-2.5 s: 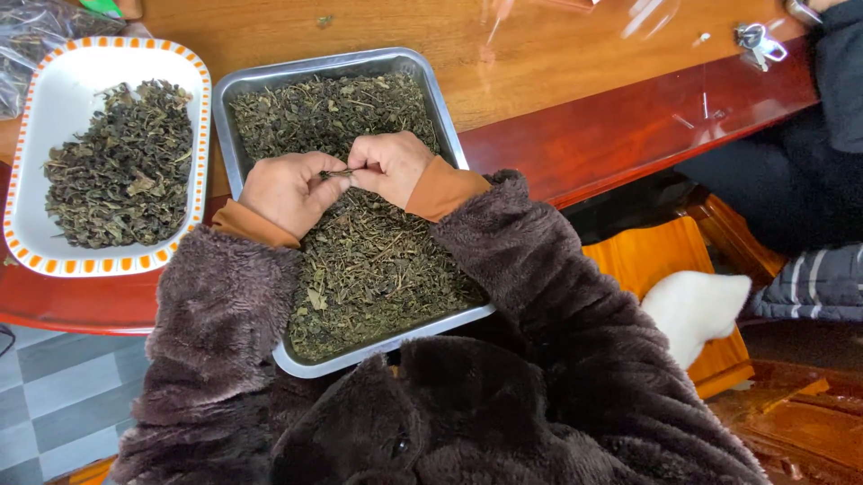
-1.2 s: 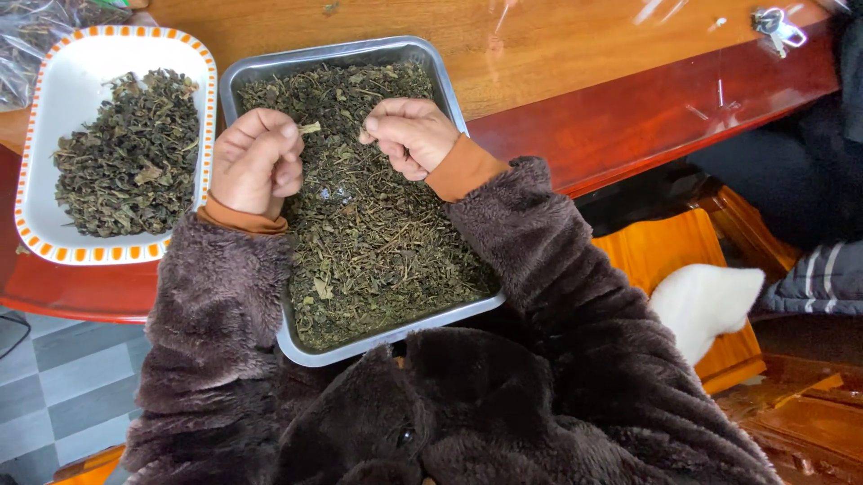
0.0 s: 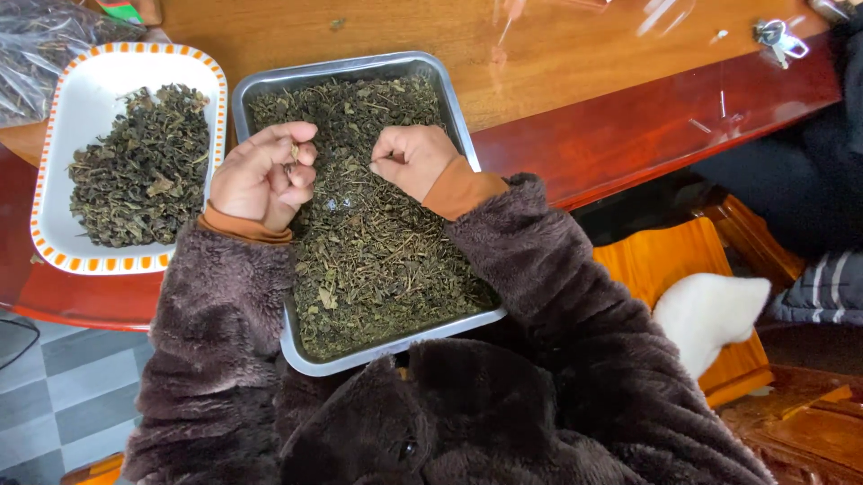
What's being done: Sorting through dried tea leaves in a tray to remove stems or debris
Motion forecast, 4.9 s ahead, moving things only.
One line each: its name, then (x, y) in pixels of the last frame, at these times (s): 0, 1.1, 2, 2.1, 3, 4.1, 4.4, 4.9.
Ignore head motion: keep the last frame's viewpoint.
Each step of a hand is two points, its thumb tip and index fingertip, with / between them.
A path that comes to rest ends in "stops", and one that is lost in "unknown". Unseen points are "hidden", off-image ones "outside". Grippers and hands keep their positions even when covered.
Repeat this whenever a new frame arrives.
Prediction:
handful of dried tea leaves: (291, 167) hidden (303, 151) (302, 153) (270, 156) hidden hidden hidden
small clump of dried tea leaves: hidden hidden hidden hidden hidden (402, 152) (396, 155) (385, 164)
left hand: (288, 145)/(309, 131) (352, 168)/(362, 158) (303, 127)/(310, 123) (299, 129)/(308, 120) (267, 106)/(290, 105) (339, 179)/(335, 180) (321, 146)/(324, 163) (363, 157)/(364, 151)
right hand: (373, 163)/(373, 158) (367, 136)/(381, 156) (367, 154)/(363, 161) (365, 169)/(365, 176) (366, 190)/(367, 191) (381, 120)/(372, 132) (395, 100)/(365, 129) (391, 103)/(352, 143)

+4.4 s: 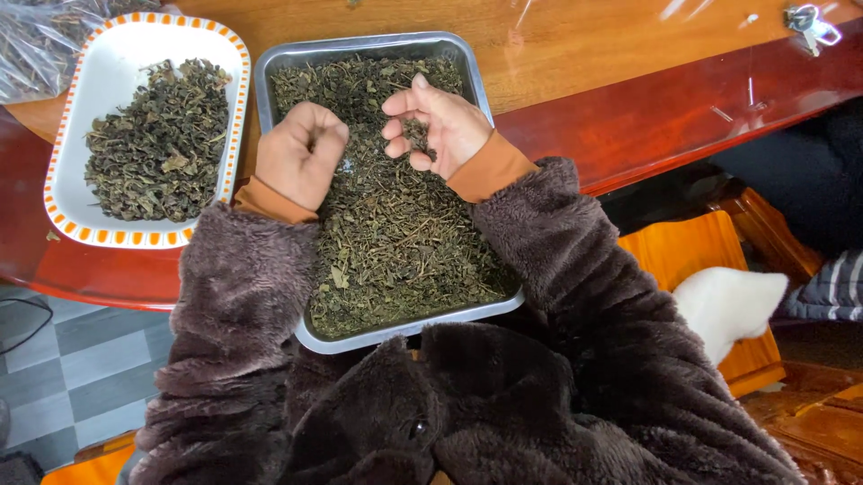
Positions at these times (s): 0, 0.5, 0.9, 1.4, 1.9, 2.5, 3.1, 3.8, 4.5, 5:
small clump of dried tea leaves: (417, 136) (405, 145) (409, 157) (407, 167) hidden hidden (426, 123) hidden hidden (451, 88)
left hand: (341, 125)/(343, 142) (383, 137)/(384, 131) (384, 152)/(391, 140) (367, 163)/(373, 160) (344, 162)/(351, 155) (357, 184)/(358, 181) (347, 143)/(344, 153) (277, 114)/(270, 108) (278, 113)/(277, 110) (286, 117)/(282, 116)
right hand: (419, 78)/(386, 108) (414, 80)/(372, 122) (410, 87)/(363, 133) (391, 97)/(365, 153) (393, 157)/(386, 160) (412, 178)/(411, 184) (399, 100)/(392, 101) (369, 129)/(370, 148) (347, 142)/(350, 145) (427, 67)/(421, 58)

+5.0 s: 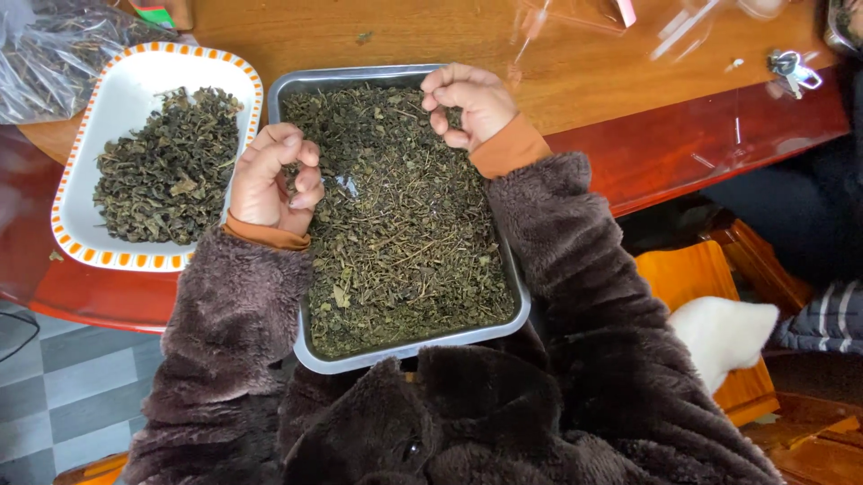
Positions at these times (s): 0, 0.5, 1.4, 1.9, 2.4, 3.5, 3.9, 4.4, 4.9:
handful of dried tea leaves: (290, 176) (289, 177) (291, 183) (290, 179) (291, 180) hidden hidden (152, 124) hidden
left hand: (297, 141)/(293, 140) (294, 142)/(295, 137) (299, 145)/(298, 140) (298, 145)/(298, 139) (299, 145)/(299, 139) (353, 145)/(374, 149) (352, 164)/(372, 156) (96, 68)/(149, 65) (154, 100)/(111, 47)
right hand: (433, 97)/(427, 89) (412, 142)/(394, 146) (430, 152)/(428, 151) (422, 156)/(415, 151) (425, 139)/(426, 152) (332, 159)/(320, 155) (320, 208)/(309, 133) (434, 166)/(430, 141) (470, 181)/(463, 149)

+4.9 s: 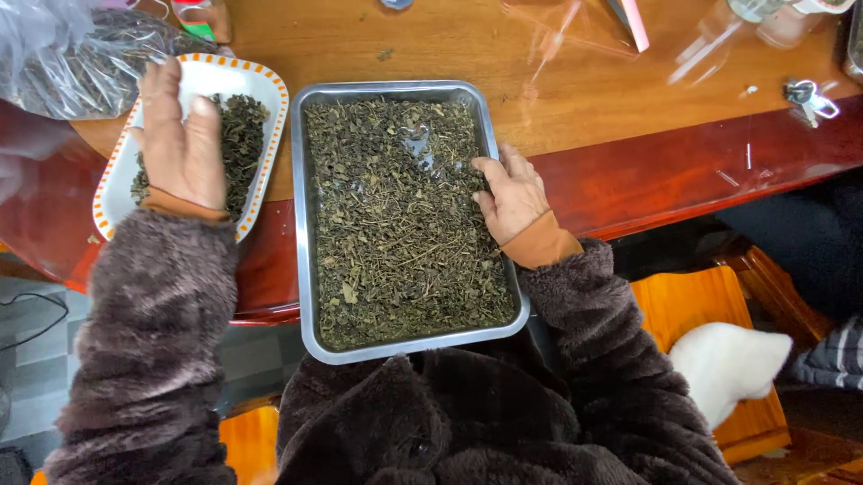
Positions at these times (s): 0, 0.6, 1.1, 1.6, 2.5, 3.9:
left hand: (204, 106)/(171, 60) (375, 191)/(378, 160) (386, 204)/(389, 161) (385, 204)/(390, 178) (386, 170)/(388, 161) (388, 181)/(388, 173)
right hand: (481, 194)/(476, 163) (479, 207)/(474, 165) (435, 178)/(443, 145) (408, 184)/(414, 168) (404, 188)/(402, 180) (429, 159)/(431, 160)

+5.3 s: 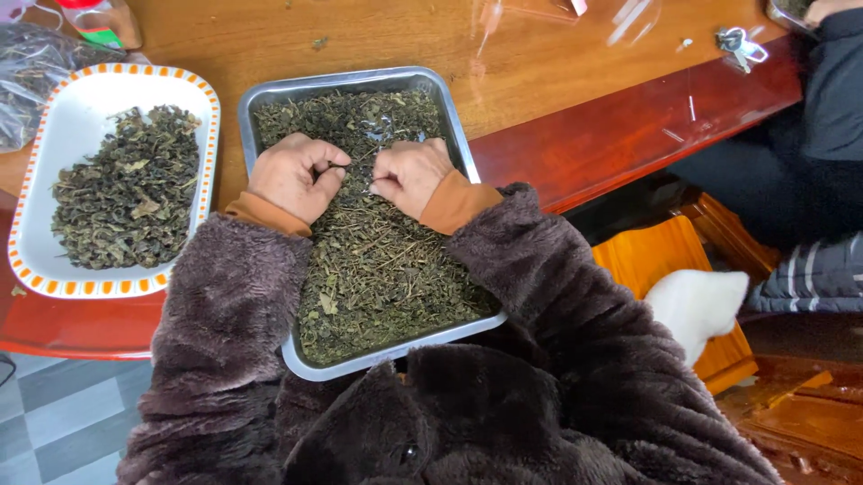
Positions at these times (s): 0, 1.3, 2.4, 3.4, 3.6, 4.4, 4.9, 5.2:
left hand: (341, 170)/(342, 158) (358, 187)/(361, 173) (283, 108)/(283, 106) (278, 118)/(283, 106) (281, 117)/(284, 106) (297, 121)/(300, 117) (301, 150)/(291, 146) (320, 170)/(307, 175)
right hand: (375, 185)/(385, 181) (413, 178)/(424, 173) (360, 153)/(346, 136) (360, 147)/(356, 149) (367, 166)/(357, 167) (370, 149)/(371, 152) (392, 110)/(389, 114) (397, 122)/(391, 113)

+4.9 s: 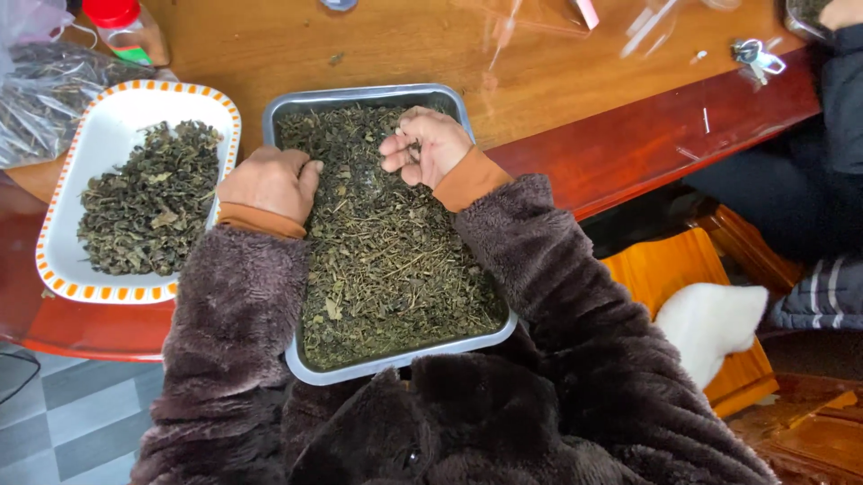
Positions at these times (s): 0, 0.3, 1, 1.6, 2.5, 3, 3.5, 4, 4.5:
left hand: (314, 164)/(305, 160) (332, 183)/(320, 187) (325, 168)/(335, 166) (341, 179)/(347, 176) (362, 191)/(364, 169) (341, 164)/(345, 162) (288, 160)/(285, 146) (300, 155)/(302, 143) (357, 185)/(360, 178)
right hand: (401, 125)/(399, 129) (406, 137)/(401, 128) (415, 131)/(404, 129) (400, 170)/(395, 164) (369, 183)/(367, 193) (374, 177)/(373, 174) (386, 211)/(379, 211) (368, 190)/(355, 188) (372, 162)/(372, 169)

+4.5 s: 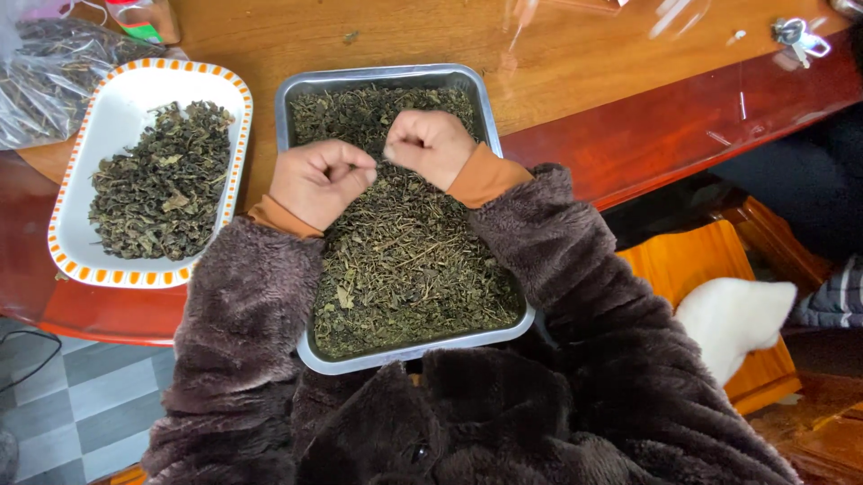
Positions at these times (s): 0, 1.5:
left hand: (371, 170)/(375, 163) (310, 143)/(309, 132)
right hand: (387, 146)/(387, 154) (392, 172)/(388, 172)

